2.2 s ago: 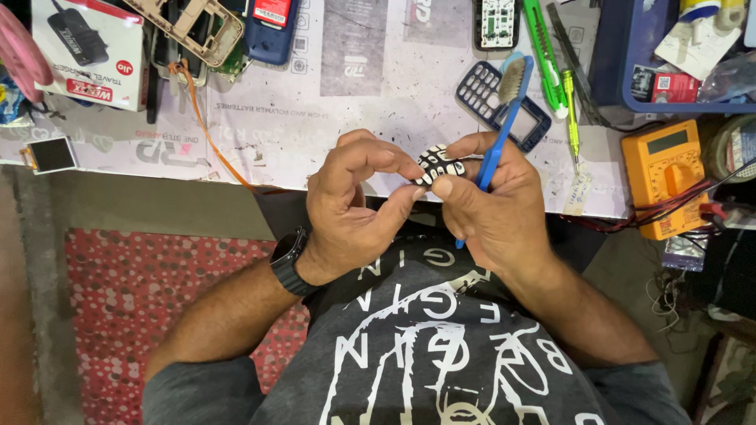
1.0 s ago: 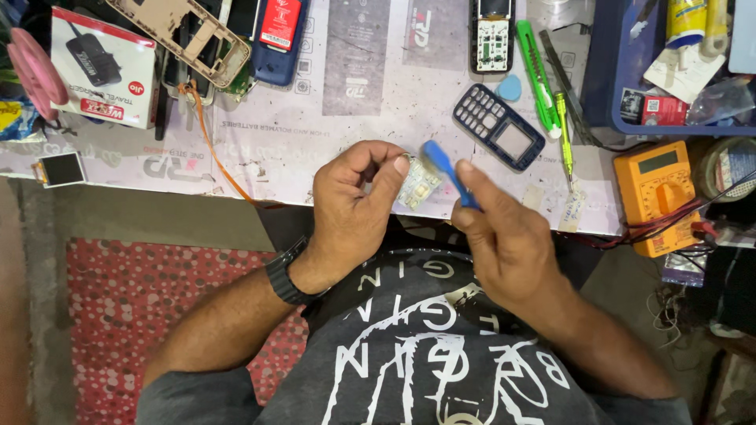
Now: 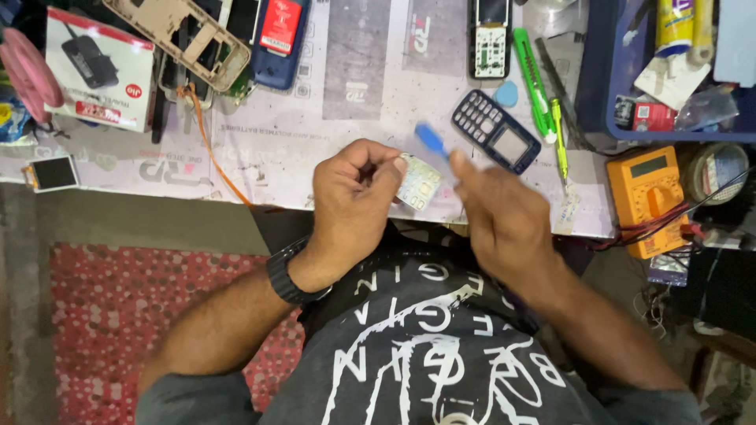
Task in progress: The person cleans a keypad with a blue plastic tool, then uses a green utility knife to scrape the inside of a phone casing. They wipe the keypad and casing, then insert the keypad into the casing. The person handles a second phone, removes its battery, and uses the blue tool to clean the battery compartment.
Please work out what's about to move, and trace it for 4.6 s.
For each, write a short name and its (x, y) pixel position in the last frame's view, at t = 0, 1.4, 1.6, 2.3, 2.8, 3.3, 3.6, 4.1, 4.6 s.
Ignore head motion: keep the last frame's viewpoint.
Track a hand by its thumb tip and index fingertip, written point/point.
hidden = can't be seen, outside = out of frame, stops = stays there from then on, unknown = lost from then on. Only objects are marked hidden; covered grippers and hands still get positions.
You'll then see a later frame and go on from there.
black and white rubber phone keypad: (418, 182) (413, 181) (414, 174) (420, 152) (416, 154) (416, 156) (435, 167) (444, 176) (435, 199)
blue toothbrush: (455, 164) (450, 175) (450, 171) (434, 157) (441, 153) (447, 145) (487, 157) (508, 162) (506, 170)
left hand: (400, 160)/(405, 162) (400, 149)/(404, 149) (395, 148)/(400, 146) (400, 135)/(403, 136) (402, 139)/(406, 138) (407, 138)/(410, 139) (421, 147)/(428, 140) (428, 167)/(429, 168) (433, 190)/(435, 183)
right hand: (460, 188)/(447, 154) (465, 194)/(445, 155) (456, 195)/(447, 159) (437, 184)/(443, 143) (445, 186)/(445, 147) (456, 178)/(451, 134) (448, 175)/(465, 117) (459, 183)/(479, 136) (455, 190)/(472, 160)

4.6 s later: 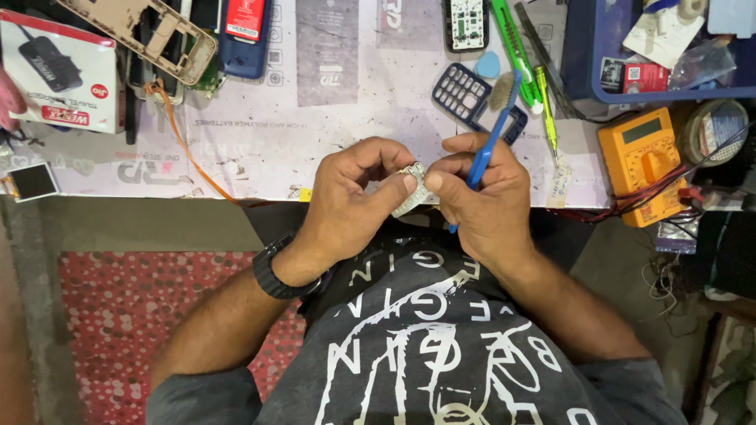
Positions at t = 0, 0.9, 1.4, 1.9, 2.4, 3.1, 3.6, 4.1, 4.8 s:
black and white rubber phone keypad: (413, 188) (394, 168) (396, 157) (384, 158) (391, 160) (391, 160) (384, 158) (378, 160) (375, 162)
blue toothbrush: (484, 153) (435, 184) (435, 176) (426, 172) (434, 163) (427, 157) (426, 163) (414, 160) (418, 173)
left hand: (409, 178)/(410, 172) (398, 156)/(402, 149) (395, 138)/(399, 130) (383, 135)/(389, 131) (387, 145)/(393, 138) (387, 140)/(388, 134) (381, 137)/(386, 134) (375, 138)/(380, 133) (373, 139)/(379, 135)
right hand: (434, 177)/(450, 145) (431, 209)/(437, 156) (430, 197)/(435, 143) (422, 192)/(420, 142) (432, 186)/(431, 133) (429, 183)/(425, 132) (428, 189)/(420, 141) stops

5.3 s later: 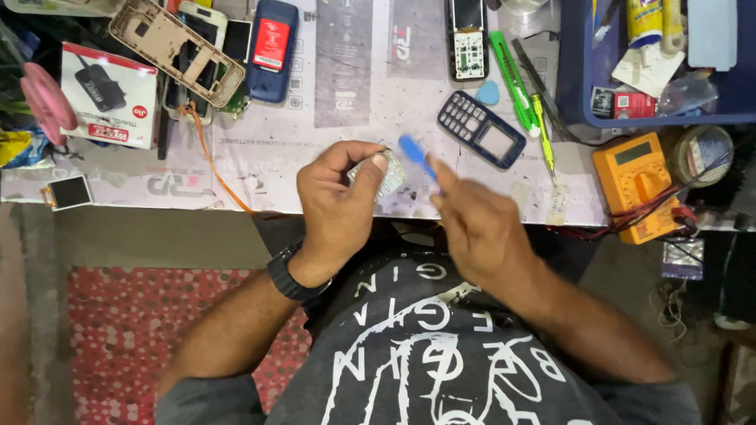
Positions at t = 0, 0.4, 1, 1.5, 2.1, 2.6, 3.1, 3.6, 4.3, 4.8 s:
black and white rubber phone keypad: (385, 174) (387, 168) (384, 130) (401, 140) (550, 143) (524, 155) (456, 182) (450, 185) stops
blue toothbrush: (435, 177) (440, 159) (561, 159) (588, 135) (588, 135) (588, 135) (588, 135) (556, 147) (529, 159) (423, 170)
dark blue phone front casing: (481, 130) (481, 130) (481, 130) (481, 130) (504, 150) (483, 138) (410, 112) (404, 135) (402, 125) (380, 122)
left hand: (380, 158)/(385, 155) (381, 152)/(384, 147) (375, 121)/(369, 109) (390, 148)/(393, 137) (472, 139)/(497, 126) (465, 132)/(471, 130) (384, 82)/(419, 65) (387, 108)/(430, 88) (361, 94)/(409, 62) (341, 97)/(406, 71)
right hand: (433, 198)/(429, 154) (434, 188)/(428, 143) (537, 178)/(559, 162) (472, 174)/(497, 136) (557, 159)/(573, 119) (541, 165)/(546, 129) (468, 180)/(465, 166) (544, 183)/(561, 158) (534, 190)/(545, 168) (465, 212)/(460, 170)

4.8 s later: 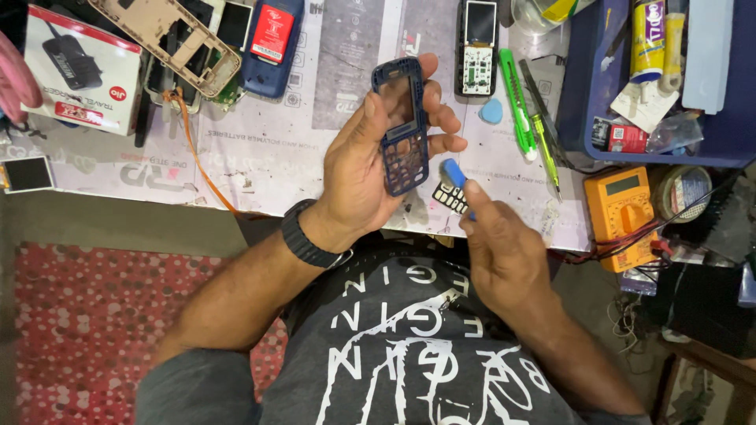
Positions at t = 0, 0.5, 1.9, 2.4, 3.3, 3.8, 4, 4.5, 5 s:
blue toothbrush: (468, 198) (491, 185) (514, 183) (493, 178) (467, 186) (449, 195) (451, 196) (492, 169) (506, 193)
dark blue phone front casing: (400, 126) (414, 127) (426, 158) (420, 154) (411, 153) (414, 153) (412, 153) (408, 153) (413, 119)
left hand: (360, 94)/(430, 72) (380, 81)/(453, 77) (429, 99)/(481, 135) (440, 113)/(476, 120) (439, 94)/(454, 132) (435, 90)/(449, 129) (432, 87)/(450, 125) (427, 88)/(450, 124) (414, 65)/(453, 88)
right hand: (470, 223)/(473, 182) (516, 198)/(488, 178) (532, 185)/(500, 177) (523, 195)/(478, 176) (486, 191)/(449, 182) (453, 196)/(427, 183) (461, 199)/(429, 184) (498, 190)/(481, 170) (552, 182)/(560, 167)

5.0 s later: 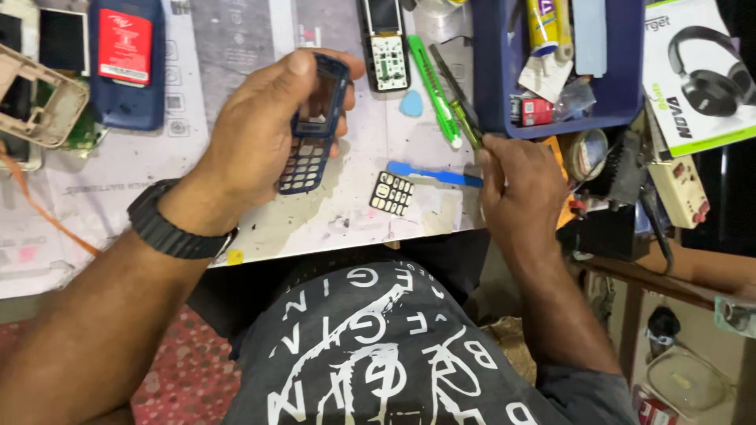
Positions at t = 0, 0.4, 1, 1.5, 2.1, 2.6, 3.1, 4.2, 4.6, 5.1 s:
dark blue phone front casing: (314, 125) (307, 121) (302, 112) (304, 113) (307, 116) (311, 125) (314, 126) (314, 131) stops
green utility knife: (435, 91) (426, 79) (439, 165) (430, 172) (433, 225) (368, 212) (355, 212) stops
left hand: (298, 57)/(357, 75) (294, 48)/(351, 70) (275, 40)/(347, 52) (275, 40)/(348, 53) (284, 47)/(348, 61) (298, 57)/(353, 76) (302, 66)/(350, 73) (300, 73)/(350, 79) (307, 73)/(350, 81) (308, 68)/(346, 85)
right hand: (479, 160)/(485, 144) (441, 137)/(448, 116) (438, 203)/(426, 173) (448, 192)/(434, 200) (428, 243)/(427, 189) (370, 199)/(371, 183) (357, 197)/(361, 182) (364, 193)/(371, 178) (361, 196)/(366, 179) (355, 192)/(364, 178)

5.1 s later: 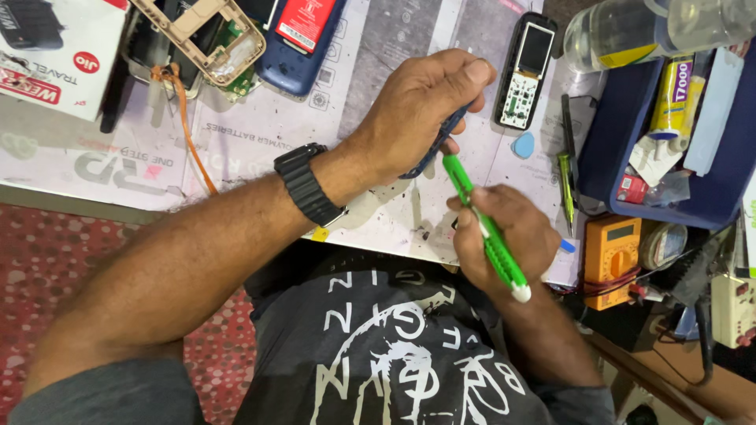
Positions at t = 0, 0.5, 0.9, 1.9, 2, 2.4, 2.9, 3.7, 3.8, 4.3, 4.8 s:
dark blue phone front casing: (442, 132) (442, 128) (438, 126) (443, 118) (440, 117) (442, 114) (443, 114) (443, 111) (444, 111) (439, 110) (435, 111)
green utility knife: (486, 224) (483, 223) (482, 217) (484, 220) (482, 221) (491, 227) (492, 224) (506, 223) (503, 224) (500, 230) (481, 228)
left hand: (477, 68)/(489, 93) (473, 63)/(490, 82) (470, 61)/(487, 77) (463, 55)/(487, 70) (459, 54)/(485, 69) (454, 47)/(484, 61) (455, 47)/(488, 64) (453, 42)/(491, 61) (454, 40)/(492, 60) (433, 45)/(481, 50) (426, 52)/(473, 51)
right hand: (460, 199)/(481, 190) (457, 203)/(478, 191) (457, 200)/(477, 191) (463, 200)/(481, 189) (461, 201)/(481, 191) (466, 205)/(485, 192) (472, 208)/(491, 192) (487, 207)/(505, 196) (480, 207)/(500, 194) (479, 212)/(504, 199) (463, 211)/(483, 202)

